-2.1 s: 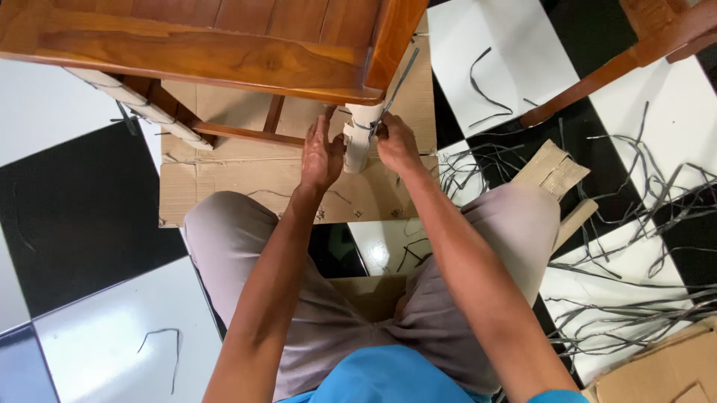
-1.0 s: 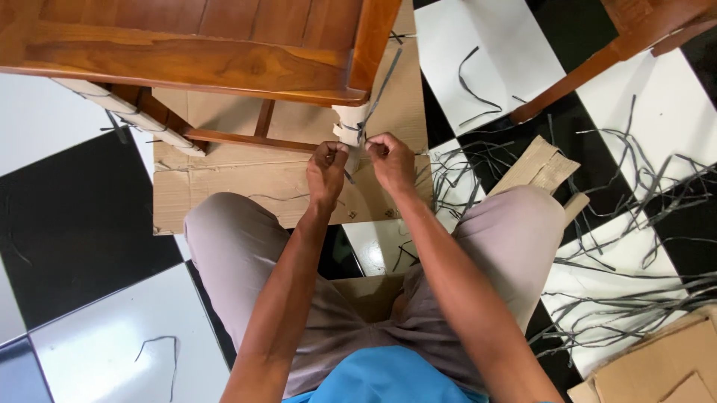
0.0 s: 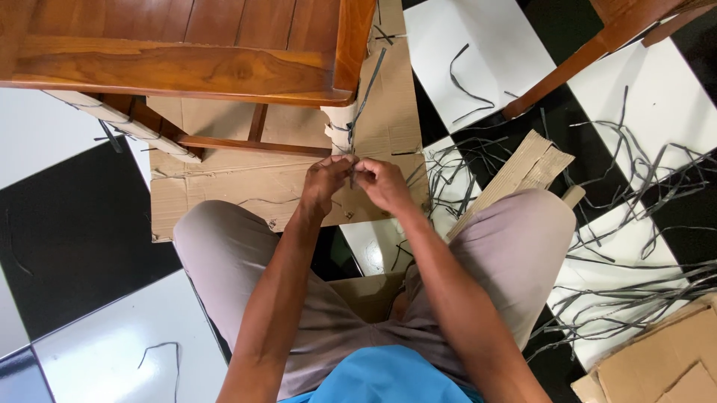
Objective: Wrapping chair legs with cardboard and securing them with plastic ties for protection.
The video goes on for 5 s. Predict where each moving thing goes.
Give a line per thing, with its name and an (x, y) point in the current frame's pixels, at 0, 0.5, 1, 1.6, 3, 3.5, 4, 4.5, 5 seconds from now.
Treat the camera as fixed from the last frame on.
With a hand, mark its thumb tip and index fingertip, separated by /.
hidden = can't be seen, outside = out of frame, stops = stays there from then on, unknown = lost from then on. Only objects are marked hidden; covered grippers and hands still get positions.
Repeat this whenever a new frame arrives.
dark plastic tie: (351, 162) (352, 162) (351, 159) (350, 157) (357, 154) stops
left hand: (354, 160)/(351, 160) (355, 163)/(355, 162) (351, 167)/(352, 161) (354, 162)/(351, 164) (359, 168)/(356, 154) (349, 164)/(348, 174) (343, 159)/(344, 167) (354, 172)/(356, 176) (362, 172)/(358, 177)
right hand: (360, 179)/(356, 172) (357, 171)/(362, 154) (363, 173)/(358, 155) (363, 167)/(355, 160) (366, 161)/(360, 155) (370, 159)/(365, 152) (376, 150)/(376, 148) (375, 154)/(371, 150) (362, 161)/(357, 150)

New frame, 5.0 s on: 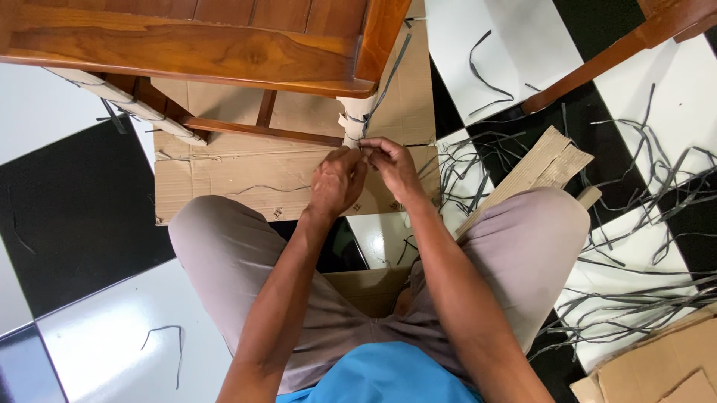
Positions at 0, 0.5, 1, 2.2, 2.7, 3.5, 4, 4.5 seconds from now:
left hand: (364, 164)/(360, 169) (344, 134)/(353, 146) (354, 144)/(355, 149) (356, 154)/(356, 157) (353, 150)/(349, 147) (350, 135)/(349, 136) (352, 136)/(349, 137) (343, 147)/(349, 146)
right hand: (364, 152)/(359, 141) (368, 151)/(361, 148) (361, 154)/(358, 154) (355, 156)/(356, 147) (354, 162)/(351, 154) (359, 155)/(359, 158) (354, 163)/(353, 163) (356, 175)/(353, 179)

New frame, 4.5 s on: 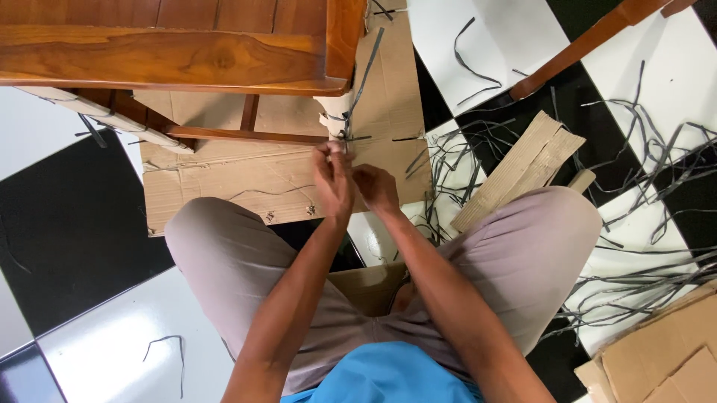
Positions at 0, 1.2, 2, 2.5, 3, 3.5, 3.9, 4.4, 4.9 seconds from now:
dark plastic tie: hidden (436, 212) (440, 198) (428, 191) (411, 188) (387, 186) (372, 174) (368, 123) (358, 132)
left hand: (332, 146)/(339, 145) (403, 220)/(403, 213) (407, 213)/(407, 208) (437, 202)/(435, 202) (403, 178)/(397, 181) (373, 169)/(372, 173) (359, 173)/(358, 179) (322, 139)/(323, 114) (323, 144)/(325, 142)
right hand: (351, 174)/(347, 177) (439, 225)/(437, 224) (437, 200)/(444, 193) (437, 180)/(437, 173) (417, 195)/(420, 198) (399, 196)/(401, 198) (389, 188)/(388, 187) (382, 133)/(377, 125) (365, 130)/(362, 129)

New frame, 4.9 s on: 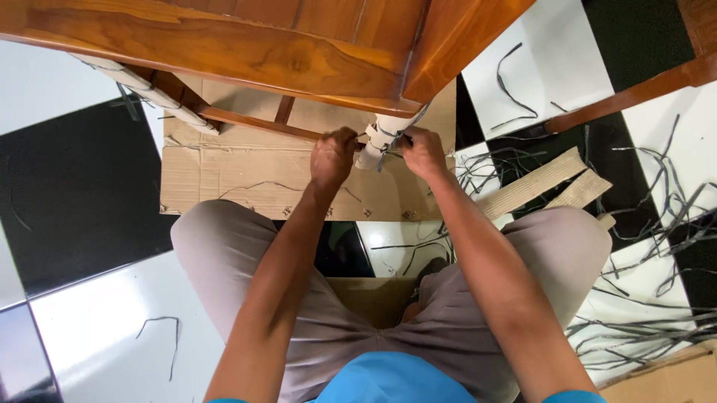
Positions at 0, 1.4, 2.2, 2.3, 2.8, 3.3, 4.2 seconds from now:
dark plastic tie: (394, 137) (390, 148) (373, 166) (373, 166) (373, 172) stops
left hand: (357, 142)/(359, 140) (362, 154)/(359, 151) (372, 166)/(367, 168) (376, 169)/(372, 171) (376, 175)/(375, 175) (380, 185)/(379, 179) (373, 184)/(377, 179)
right hand: (401, 136)/(398, 135) (397, 161)/(395, 159) (372, 190)/(370, 189) (370, 193)/(369, 192) (378, 178)/(374, 167) (379, 173)/(378, 166) (383, 188)/(375, 173)

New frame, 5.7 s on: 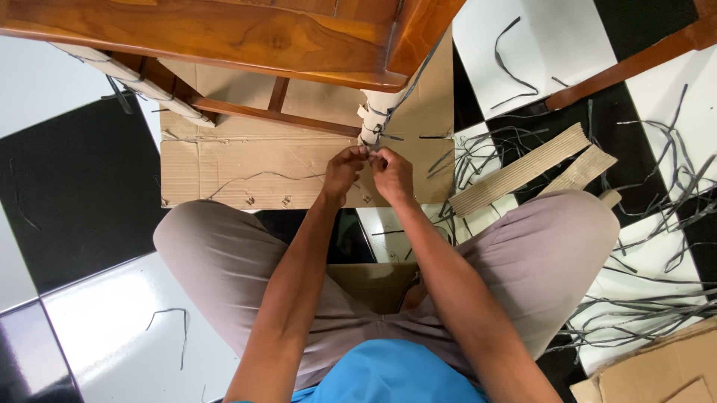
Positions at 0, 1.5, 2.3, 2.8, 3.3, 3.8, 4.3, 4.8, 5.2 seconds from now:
left hand: (362, 163)/(368, 153) (359, 164)/(361, 162) (377, 166)/(376, 162) (378, 171)/(377, 165) (371, 176)/(373, 166) (368, 166)/(369, 162) (374, 156)/(373, 158) (370, 156)/(370, 157) (372, 167)/(375, 162)
right hand: (377, 160)/(374, 158) (403, 145)/(406, 143) (380, 183)/(373, 175) (375, 157)/(378, 155) (376, 158)/(379, 155) (376, 162)/(376, 159) (382, 163)/(380, 159) (386, 162)/(383, 156) (388, 163)/(382, 160)

